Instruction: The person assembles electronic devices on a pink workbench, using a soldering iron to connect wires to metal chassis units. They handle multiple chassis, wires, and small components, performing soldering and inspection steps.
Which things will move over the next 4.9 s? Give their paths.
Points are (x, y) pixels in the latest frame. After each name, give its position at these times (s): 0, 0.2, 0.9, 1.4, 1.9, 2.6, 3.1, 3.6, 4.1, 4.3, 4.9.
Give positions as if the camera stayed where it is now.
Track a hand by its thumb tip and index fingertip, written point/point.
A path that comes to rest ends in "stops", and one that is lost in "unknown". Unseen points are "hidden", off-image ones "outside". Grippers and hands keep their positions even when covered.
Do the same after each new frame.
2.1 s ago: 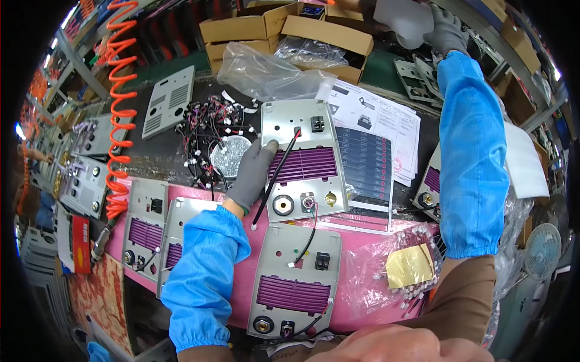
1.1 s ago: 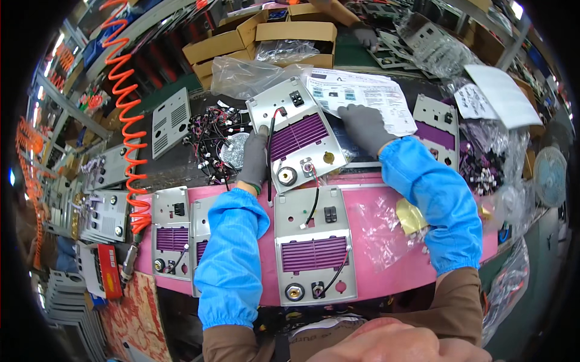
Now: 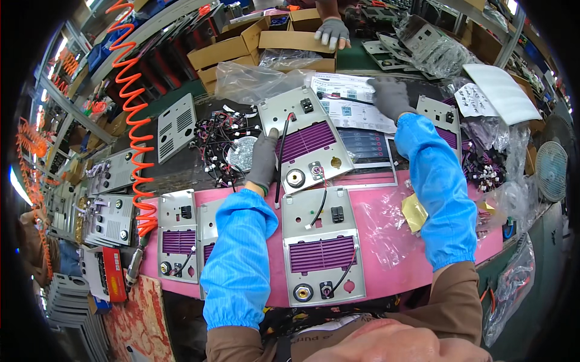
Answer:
grey metal chassis panel with purple vent and long black cable: (305, 140) (306, 139) (315, 136) (309, 128) (309, 130) (309, 131) (304, 133) (301, 129) (302, 138) stops
black sleeved cable with white connector: (349, 99) (341, 98) (402, 135) (454, 177) stops
left hand: (275, 130)/(283, 131) (275, 130)/(282, 130) (285, 122)/(294, 122) (272, 114)/(296, 113) (260, 117)/(284, 114) (264, 117)/(286, 114) (274, 126)/(287, 126) (267, 130)/(275, 136) (278, 129)/(287, 129) stops
right hand: (379, 93)/(371, 84) (361, 102)/(355, 97) (473, 159)/(462, 152) (356, 137)/(360, 118) (342, 151)/(338, 142) (342, 152)/(336, 144) (333, 154)/(332, 144) (278, 169)/(272, 157) (362, 108)/(347, 99) stops

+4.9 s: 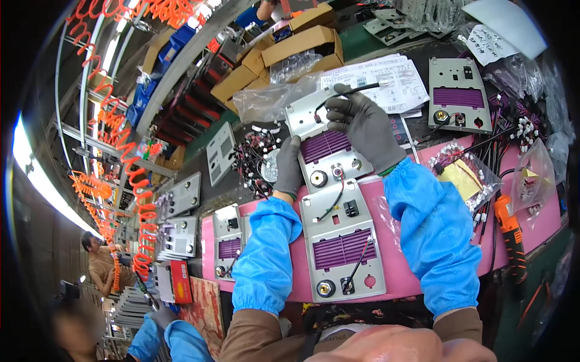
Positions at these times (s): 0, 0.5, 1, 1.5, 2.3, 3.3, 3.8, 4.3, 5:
grey metal chassis panel with purple vent and long black cable: (324, 142) (329, 139) (331, 138) (331, 139) (319, 138) (455, 174) (471, 259) (471, 254) (469, 271)
short twisted red-black wire with white connectors: hidden hidden hidden hidden hidden (390, 213) (392, 231) (392, 89) hidden
left hand: (296, 138)/(307, 136) (298, 136)/(309, 135) (299, 137)/(308, 134) (299, 137)/(307, 134) (295, 138)/(299, 131) (428, 239)/(414, 199) (436, 292)/(442, 260) (399, 114)/(404, 106) (409, 68)/(424, 74)
right hand: (355, 96)/(339, 90) (373, 83)/(353, 79) (377, 83)/(357, 78) (370, 91)/(348, 89) (350, 91)/(329, 101) (457, 183)/(461, 175) (472, 245)/(478, 230) (475, 268)/(477, 249) (473, 287)/(472, 265)

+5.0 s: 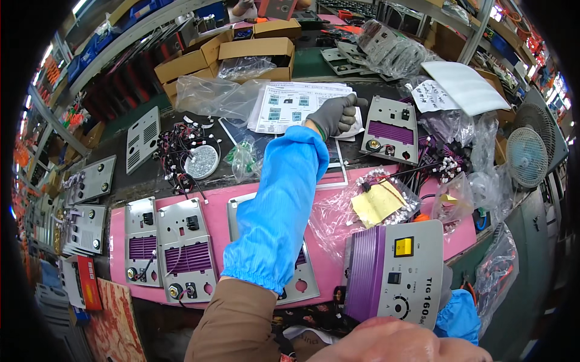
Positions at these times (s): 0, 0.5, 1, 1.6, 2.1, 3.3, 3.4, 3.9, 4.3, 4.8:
grey metal chassis panel with purple vent and long black cable: (394, 274) (391, 270) (396, 261) (386, 273) (380, 267) (378, 271) (380, 269) (393, 272) (398, 279) (375, 271)
short twisted red-black wire with white connectors: hidden hidden (333, 229) (318, 242) (325, 232) (318, 241) (318, 239) (331, 231) (339, 230) (316, 218)
left hand: (356, 98)/(366, 106) (364, 94)/(371, 98) (386, 290)/(400, 246) (366, 292)/(385, 259) (367, 263)/(386, 253) (360, 277)/(392, 260) (360, 282)/(388, 261) (376, 292)/(390, 259) (377, 291)/(394, 263) (358, 269)/(368, 254)
right hand: (401, 287)/(396, 269) (402, 285)/(405, 269) (398, 262)/(404, 246) (376, 288)/(376, 270) (372, 278)/(371, 269) (377, 278)/(376, 265) (378, 275)/(380, 262) (401, 278)/(405, 262) (393, 299)/(401, 276) (375, 282)/(376, 257)

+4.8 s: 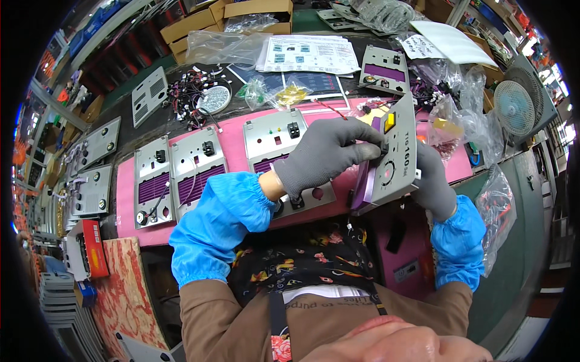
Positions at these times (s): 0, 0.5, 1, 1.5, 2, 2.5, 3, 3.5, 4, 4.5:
grey metal chassis panel with purple vent and long black cable: (387, 157) (335, 152) (320, 157) (327, 158) (339, 159) (345, 152) (349, 162) (353, 160) (367, 128) (377, 135)
short twisted red-black wire with white connectors: (332, 109) (281, 121) (268, 126) (266, 135) hidden hidden hidden hidden hidden (345, 90)
left hand: (372, 151)/(378, 141) (324, 154)/(325, 142) (292, 170)/(292, 157) (294, 169)/(298, 156) (309, 187)/(314, 165) (321, 142)/(321, 122) (318, 127)/(329, 128) (336, 132)/(335, 131) (355, 85)/(360, 91) (373, 106)/(375, 112)
right hand: (388, 170)/(385, 145) (341, 160)/(338, 136) (324, 153)/(331, 146) (337, 149)/(335, 133) (319, 105)/(312, 102) (342, 87)/(338, 82) (362, 110)/(374, 112) (367, 148)/(364, 148) (395, 73)/(395, 65) (406, 88)/(401, 83)

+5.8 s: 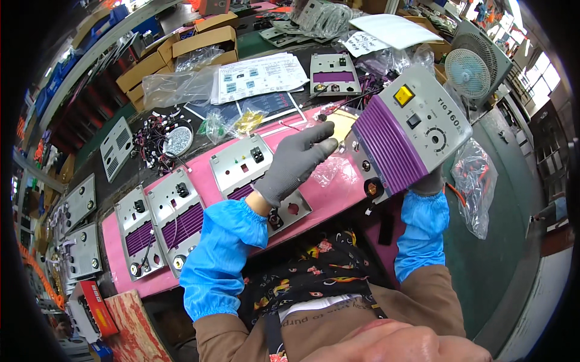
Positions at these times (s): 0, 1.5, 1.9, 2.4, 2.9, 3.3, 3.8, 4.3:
grey metal chassis panel with purple vent and long black cable: (408, 134) (326, 151) (308, 168) (301, 165) stops
short twisted red-black wire with white connectors: (294, 128) (200, 184) (188, 182) (222, 166) (270, 146) (274, 161) (285, 183) (261, 156)
grey metal chassis panel with purple vent and short cable: (254, 179) (258, 188) (241, 194) (236, 190) stops
left hand: (335, 143)/(329, 129) (236, 198)/(227, 186) (214, 202)/(217, 191) (252, 218)/(272, 199) (236, 191)/(235, 173) (263, 197)/(261, 191) (269, 206)/(276, 215) (254, 188)/(255, 185)
right hand: (413, 147)/(410, 129) (358, 158)/(351, 160) (341, 169)/(334, 174) (312, 171)/(302, 156) (264, 156)/(256, 165) (265, 179)/(263, 186) (277, 200)/(267, 194) (257, 174)/(252, 173)

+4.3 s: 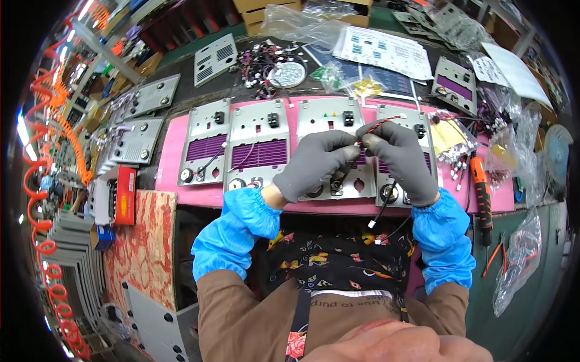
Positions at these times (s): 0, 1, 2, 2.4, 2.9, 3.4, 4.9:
short twisted red-black wire with white connectors: (377, 126) (406, 70) (376, 87) stops
left hand: (357, 152)/(358, 150) (368, 75)/(362, 73) (375, 72)/(377, 69) (372, 67)/(374, 62) stops
right hand: (368, 140)/(361, 137) (405, 87)/(399, 80) (383, 108)/(377, 108) stops

